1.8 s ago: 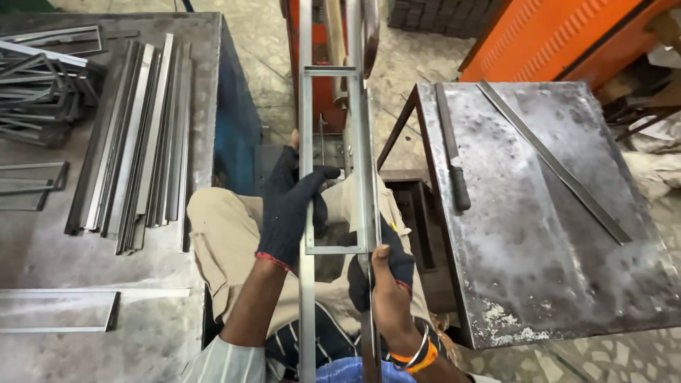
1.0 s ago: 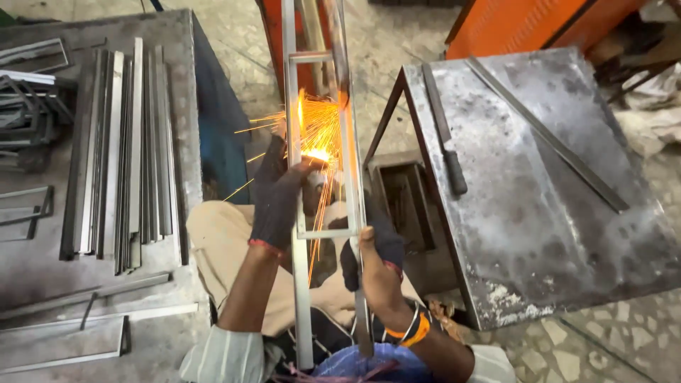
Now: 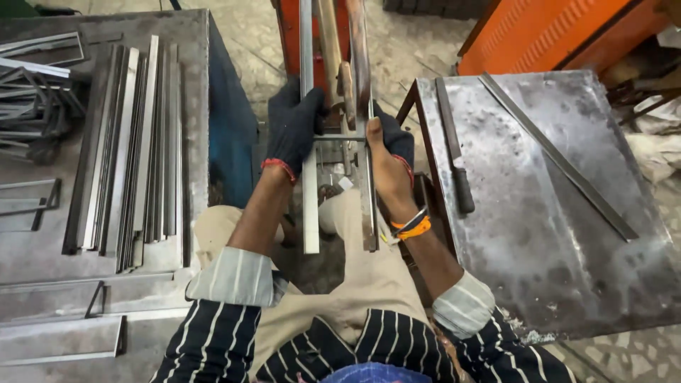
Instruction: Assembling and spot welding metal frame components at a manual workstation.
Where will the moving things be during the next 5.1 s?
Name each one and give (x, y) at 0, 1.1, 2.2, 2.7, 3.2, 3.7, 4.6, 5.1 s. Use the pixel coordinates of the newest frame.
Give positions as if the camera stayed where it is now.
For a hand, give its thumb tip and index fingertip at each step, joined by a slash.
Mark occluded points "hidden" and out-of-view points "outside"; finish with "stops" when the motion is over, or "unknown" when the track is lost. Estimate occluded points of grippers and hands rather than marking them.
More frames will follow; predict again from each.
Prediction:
ladder-shaped metal frame: (336, 74) (326, 188) (16, 357) outside stops
flat metal jig plate with rod: (371, 109) hidden (163, 301) (159, 236) (236, 207) (243, 204) (257, 205) (259, 168)
long metal channel strip: hidden hidden hidden hidden hidden hidden (189, 178) (219, 126)
left hand: (319, 89)/(323, 95) (299, 235)/(302, 221) (28, 373)/(33, 373) (62, 344)/(49, 345) (175, 234)/(173, 236) (177, 221)/(167, 221) (194, 205)/(216, 217) (237, 171)/(255, 178)
right hand: (374, 125)/(364, 139) (350, 286)/(342, 259) (191, 314)/(210, 321) (179, 273)/(172, 251) (247, 245)/(242, 237) (254, 242)/(251, 242) (269, 238)/(264, 233) (269, 198)/(277, 205)

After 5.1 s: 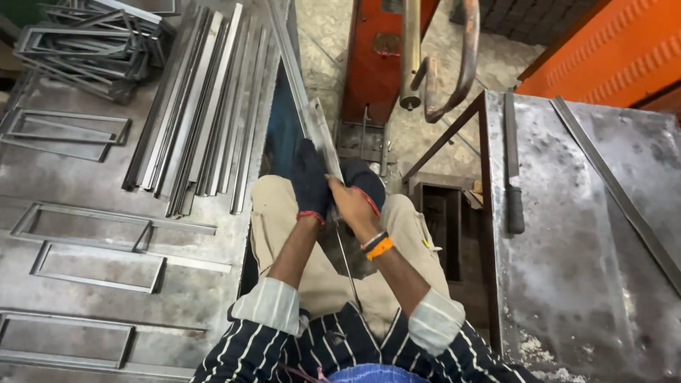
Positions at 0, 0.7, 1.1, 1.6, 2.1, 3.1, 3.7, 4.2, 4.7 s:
flat metal jig plate with rod: (327, 149) (346, 111) (337, 139) (323, 144) (327, 142) (290, 171) (291, 173) (302, 167) (311, 164)
long metal channel strip: (300, 101) (337, 118) (328, 146) (312, 159) (317, 156) (290, 191) (291, 196) (303, 192) (311, 190)
left hand: (308, 147)/(320, 157) (324, 179)/(335, 190) (327, 130)/(336, 135) (297, 125)/(315, 131) (306, 123)/(323, 126) (174, 259)/(158, 269) (151, 251)/(153, 242) (124, 222)/(132, 209) (130, 212)/(140, 202)
right hand: (332, 179)/(334, 188) (347, 135)/(352, 169) (337, 168)/(343, 179) (347, 186)/(330, 205) (353, 178)/(341, 198) (317, 201)/(299, 228) (319, 202)/(309, 225) (329, 201)/(318, 212) (337, 199)/(322, 213)

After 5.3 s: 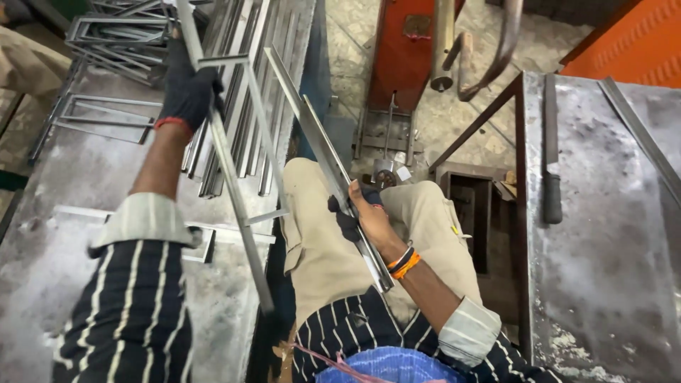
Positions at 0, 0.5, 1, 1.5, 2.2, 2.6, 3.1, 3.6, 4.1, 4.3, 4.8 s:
flat metal jig plate with rod: (330, 149) (347, 141) (385, 147) (477, 170) (483, 163) (485, 125) (501, 108) (502, 97) (497, 130) hidden hidden
long metal channel strip: (327, 170) (347, 160) (385, 170) (481, 180) (500, 155) (501, 107) (516, 77) (511, 56) (509, 96) (509, 110) (470, 175)
rectangular metal frame with long rail: (243, 144) (311, 137) (349, 146) (444, 150) (457, 130) (462, 84) (480, 61) (480, 39) (477, 79) (472, 95) (436, 156)
left hand: (216, 74)/(200, 44) (273, 71)/(260, 40) (316, 75)/(313, 57) (418, 171)/(399, 116) (426, 158)/(413, 102) (438, 108)/(426, 59) (453, 80)/(457, 59) (458, 56)/(463, 48) (446, 102)/(453, 76) (443, 115)/(451, 88) (408, 172)/(406, 130)
right hand: (355, 180)/(334, 207) (375, 197)/(363, 219) (407, 204)/(386, 214) (480, 246)/(453, 245) (478, 233)/(455, 240) (480, 181)/(451, 197) (497, 151)/(464, 170) (505, 121)/(489, 118) (490, 176)/(472, 165) (491, 179)/(480, 161) (434, 255)/(430, 229)

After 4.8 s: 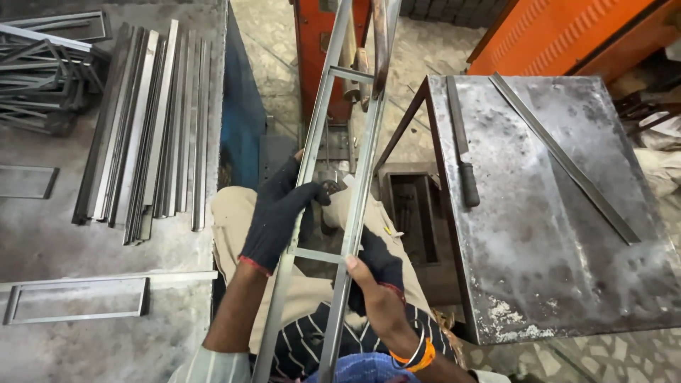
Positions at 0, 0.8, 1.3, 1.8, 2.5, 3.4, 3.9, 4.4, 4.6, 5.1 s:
flat metal jig plate with rod: hidden hidden hidden (166, 243) (192, 204) (254, 195) (257, 192) (261, 187) (262, 170) (288, 107)
long metal channel strip: (362, 179) (324, 159) (217, 199) (87, 282) (31, 350) stops
rectangular metal frame with long rail: (336, 165) (297, 156) (180, 195) (32, 296) (20, 372) stops
long metal channel strip: hidden hidden hidden hidden hidden hidden hidden (213, 147) (219, 117) (276, 116)
left hand: (316, 184)/(310, 145) (283, 181)/(285, 168) (190, 209)/(191, 211) (49, 307)/(44, 308) (63, 319)/(14, 350) (189, 210)/(184, 210) (170, 196)/(171, 202) (227, 176)/(238, 183) (243, 174)/(244, 168) (292, 206)/(299, 200)
right hand: (353, 257)/(350, 233) (324, 213)/(321, 209) (231, 212)/(246, 214) (185, 257)/(199, 269) (209, 223)/(204, 232) (256, 218)/(252, 214) (259, 216)/(254, 214) (263, 202)/(262, 203) (271, 198)/(275, 201) (295, 143)/(292, 137)

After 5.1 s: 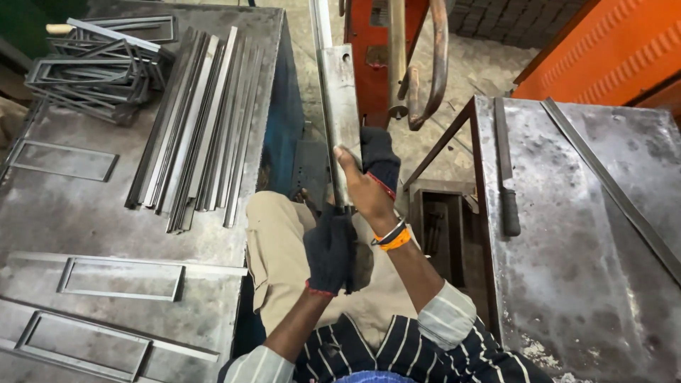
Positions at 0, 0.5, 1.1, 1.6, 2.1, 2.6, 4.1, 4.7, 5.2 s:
flat metal jig plate with rod: (342, 119) (313, 166) (277, 195) (299, 193) (303, 190) (308, 180) (396, 172) (447, 173) (437, 178)
long metal channel strip: (330, 128) (306, 178) (279, 212) (303, 215) (308, 213) (308, 201) (388, 177) (440, 166) (432, 172)
rectangular metal frame with long rail: hidden hidden (81, 268) (79, 268) (90, 251) (244, 170) (369, 168) (437, 158) (427, 153)
left hand: (337, 217)/(343, 211) (298, 148)/(313, 155) (242, 186)/(259, 200) (129, 251)/(132, 238) (122, 223)/(119, 214) (218, 127)/(205, 100) (345, 175)/(326, 134) (399, 157)/(380, 116) (390, 168)/(382, 135)
right hand: (345, 155)/(341, 148) (323, 197)/(321, 190) (313, 219)/(296, 244) (329, 220)/(323, 234) (333, 218)/(327, 232) (335, 215)/(331, 230) (403, 233)/(388, 256) (447, 226)/(416, 227) (435, 244)/(413, 255)

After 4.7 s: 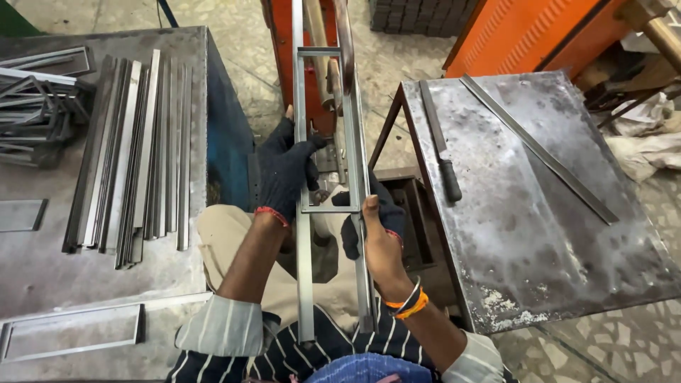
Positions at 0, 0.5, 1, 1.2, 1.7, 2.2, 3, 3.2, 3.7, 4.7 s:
flat metal jig plate with rod: (364, 149) (357, 156) (360, 122) (368, 124) (365, 89) (363, 100) hidden hidden hidden (167, 268)
long metal channel strip: (356, 144) (350, 139) (351, 90) (356, 92) (350, 54) (352, 67) (318, 168) (317, 169) (280, 157) outside
rectangular metal frame with long rail: (325, 130) (322, 125) (324, 73) (328, 75) (325, 36) (326, 51) (292, 150) (291, 154) (250, 149) outside
left hand: (316, 141)/(294, 105) (311, 153)/(300, 124) (314, 124)/(316, 112) (316, 130)/(320, 118) (314, 79)/(317, 72) (317, 92)/(318, 87) (274, 199)/(279, 181) (278, 205)/(281, 193) (257, 193)/(249, 164) outside
right hand: (371, 198)/(346, 206) (364, 217)/(348, 233) (363, 147)/(349, 148) (372, 162)/(354, 185) (362, 104)/(353, 120) (366, 117)/(359, 121) (308, 240)/(306, 227) (308, 248)/(304, 224) (303, 214)/(302, 190) (186, 278)/(184, 288)

